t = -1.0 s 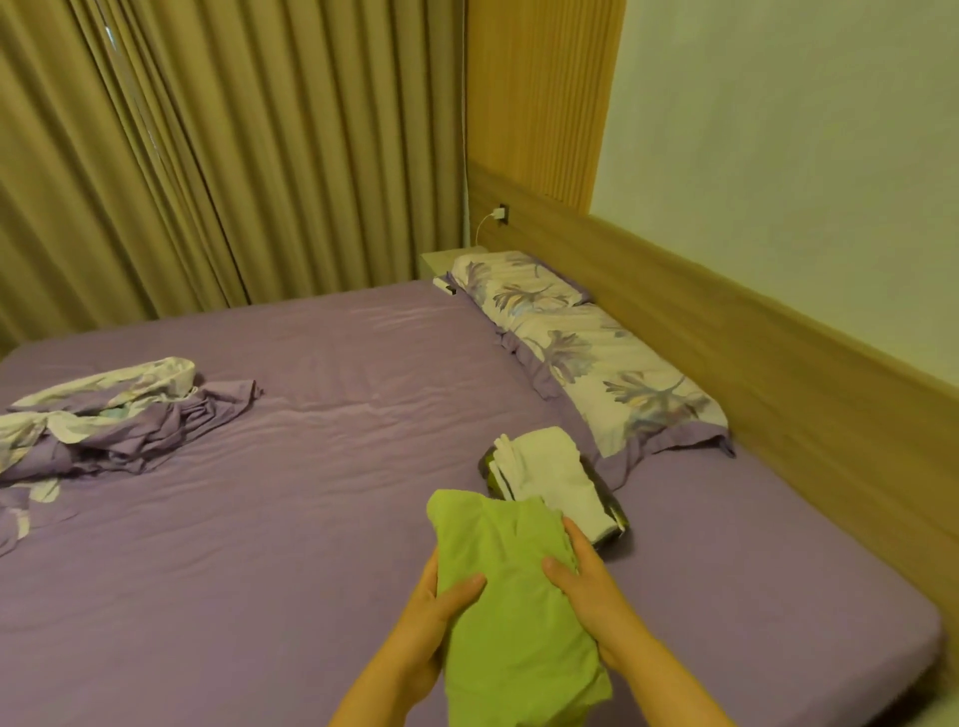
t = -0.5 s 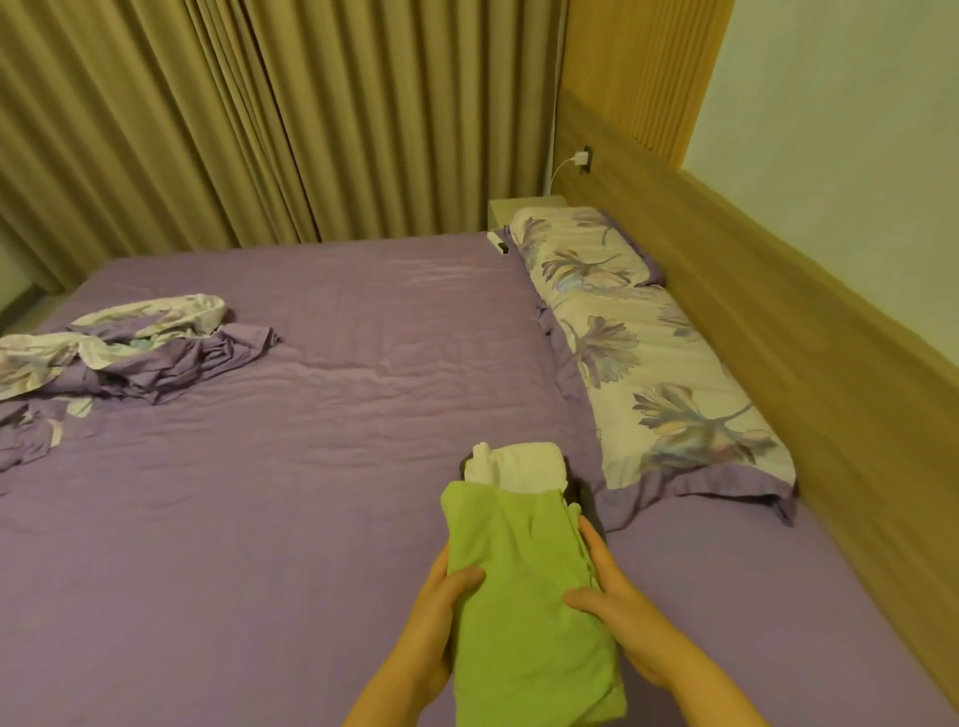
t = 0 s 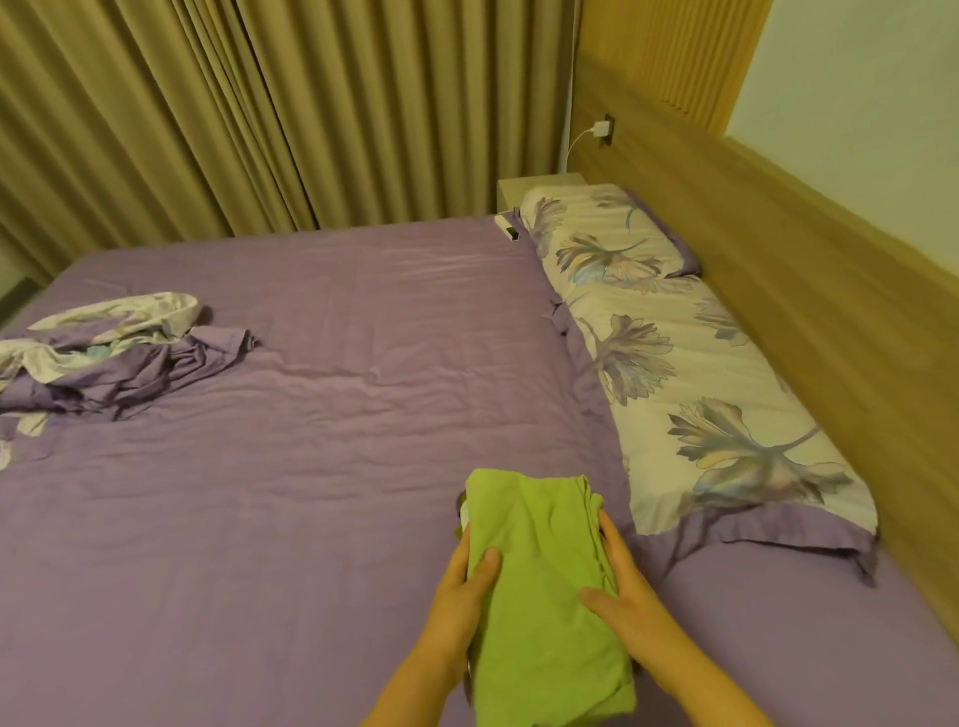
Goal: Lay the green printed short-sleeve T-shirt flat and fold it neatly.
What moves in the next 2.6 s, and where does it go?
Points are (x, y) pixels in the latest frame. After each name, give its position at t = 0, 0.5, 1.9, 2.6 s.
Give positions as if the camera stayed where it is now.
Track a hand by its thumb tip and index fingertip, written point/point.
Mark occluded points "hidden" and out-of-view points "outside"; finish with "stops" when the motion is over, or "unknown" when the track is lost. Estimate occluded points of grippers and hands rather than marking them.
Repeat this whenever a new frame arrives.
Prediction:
folded green T-shirt: (547, 597) (543, 578) (696, 723) outside
stack of folded white and dark clothes: (530, 568) (530, 568) outside outside
left hand: (500, 555)/(487, 523) (512, 553)/(478, 529) (652, 678)/(636, 674) outside
right hand: (582, 598)/(593, 511) (573, 577)/(617, 551) outside/(774, 714) outside

